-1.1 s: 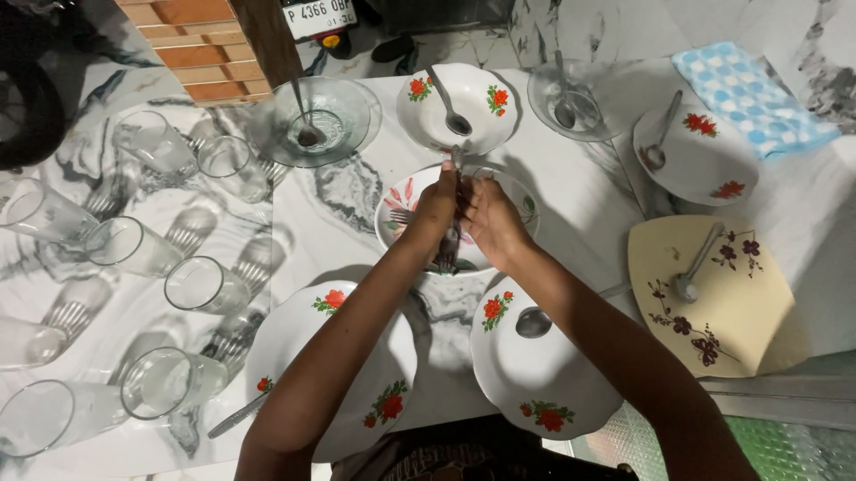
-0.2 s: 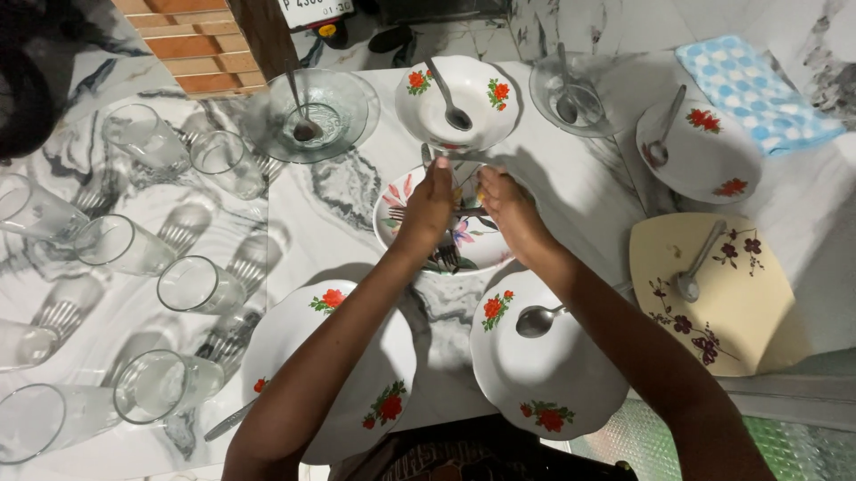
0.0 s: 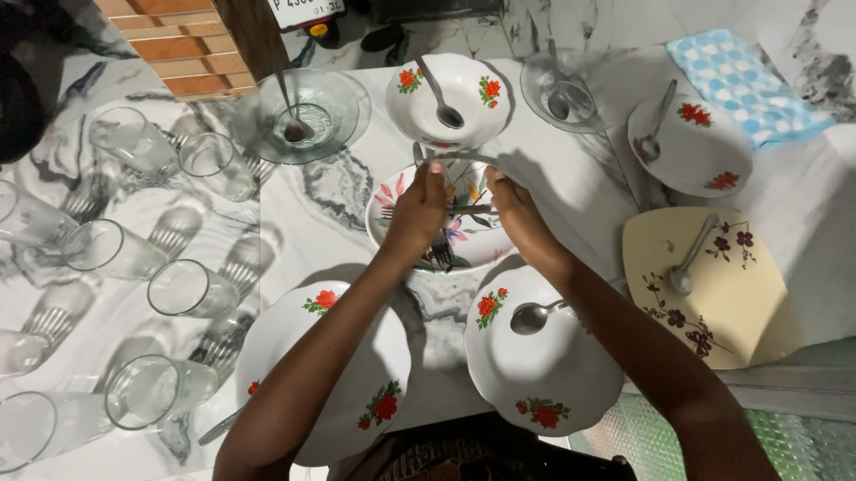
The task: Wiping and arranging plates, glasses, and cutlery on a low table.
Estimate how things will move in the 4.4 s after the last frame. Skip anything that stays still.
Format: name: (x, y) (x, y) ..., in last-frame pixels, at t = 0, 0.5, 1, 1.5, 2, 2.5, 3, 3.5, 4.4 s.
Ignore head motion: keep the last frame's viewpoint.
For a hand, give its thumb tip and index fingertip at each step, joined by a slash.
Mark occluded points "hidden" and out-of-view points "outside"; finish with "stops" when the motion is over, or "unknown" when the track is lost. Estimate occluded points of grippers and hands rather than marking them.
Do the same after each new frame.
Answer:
metal fork: (444, 210) (455, 210) (455, 208) (457, 207) (487, 178) (486, 183) (485, 189) (479, 193) (479, 193)
left hand: (438, 165)/(444, 172) (414, 214)/(409, 209) (403, 219)/(399, 206) (420, 218)/(411, 212) (423, 196)/(412, 199) (430, 181)/(434, 187) (430, 181)/(434, 188) (410, 158)/(417, 172) (401, 156)/(399, 146)
right hand: (499, 175)/(482, 179) (476, 216)/(472, 202) (495, 205)/(490, 203) (489, 210)/(491, 199) (527, 172)/(525, 172) (524, 162)/(523, 157) (517, 168)/(519, 162) (526, 145)/(516, 132) (531, 143)/(513, 130)

